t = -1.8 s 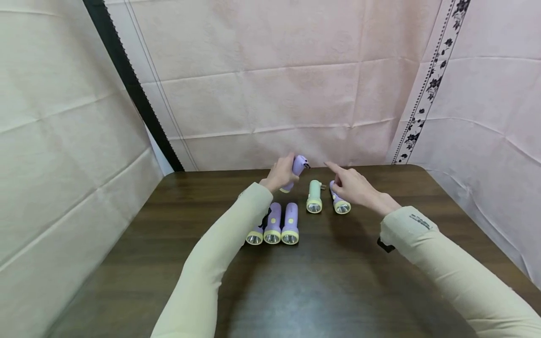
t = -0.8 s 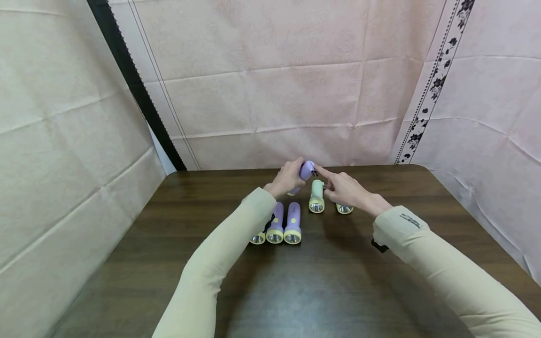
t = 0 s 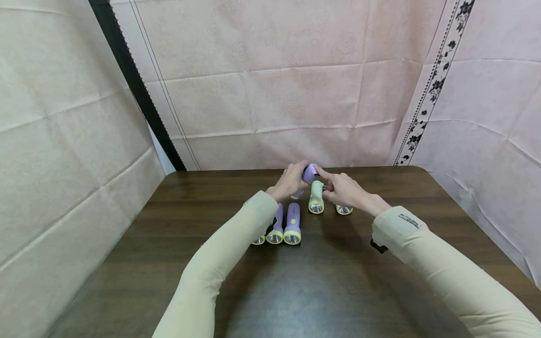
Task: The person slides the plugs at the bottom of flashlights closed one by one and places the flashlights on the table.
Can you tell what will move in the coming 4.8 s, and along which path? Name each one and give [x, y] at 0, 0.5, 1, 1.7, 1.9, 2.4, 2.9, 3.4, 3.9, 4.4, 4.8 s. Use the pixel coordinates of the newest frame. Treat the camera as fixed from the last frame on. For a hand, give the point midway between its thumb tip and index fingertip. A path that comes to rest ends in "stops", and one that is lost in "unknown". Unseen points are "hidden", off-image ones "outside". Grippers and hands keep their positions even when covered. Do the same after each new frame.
purple flashlight with yellow rim: [305, 180] [305, 180] [310, 226] stops
mint green flashlight: [316, 197] [316, 197] [316, 197] [316, 197] [316, 197] [316, 197] [316, 197] [323, 196] [318, 168] stops
left hand: [308, 177] [308, 177] [319, 206] [318, 202] [317, 203] [319, 206] [322, 187] [321, 182] [319, 165] stops
right hand: [318, 179] [321, 174] [329, 171] [330, 175] [330, 176] [332, 177] [338, 178] [343, 179] [348, 169] [342, 170] [337, 172]

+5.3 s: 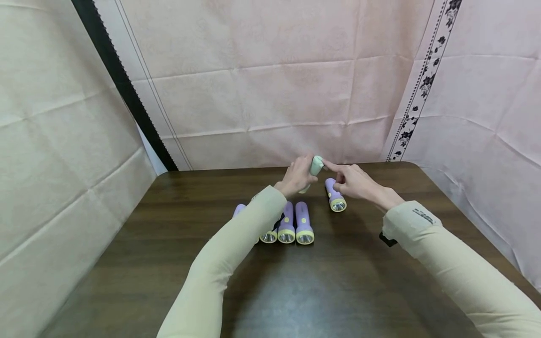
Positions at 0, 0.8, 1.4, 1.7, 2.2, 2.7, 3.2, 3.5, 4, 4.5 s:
mint green flashlight: [313, 172] [313, 173] [313, 174] [312, 178] [322, 215] [321, 225] stops
purple flashlight with yellow rim: [335, 195] [335, 195] [335, 195] [335, 195] [335, 195] [335, 195] [335, 195] [338, 197] [337, 195] [322, 173]
left hand: [314, 170] [315, 172] [315, 173] [316, 172] [325, 198] [325, 210] [337, 198] [337, 185] [338, 184] [323, 171]
right hand: [328, 171] [328, 173] [325, 172] [326, 168] [330, 169] [334, 172] [342, 171] [349, 172] [354, 176] [350, 170]

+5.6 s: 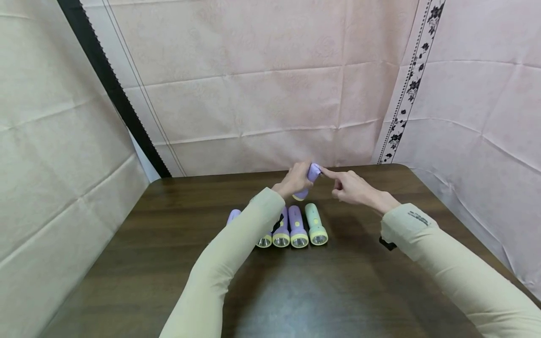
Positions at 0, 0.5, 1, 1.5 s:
purple flashlight with yellow rim: [309, 180] [310, 181] [312, 181] [330, 213]
left hand: [310, 177] [312, 177] [315, 176] [334, 196]
right hand: [326, 179] [325, 178] [326, 175] [336, 167]

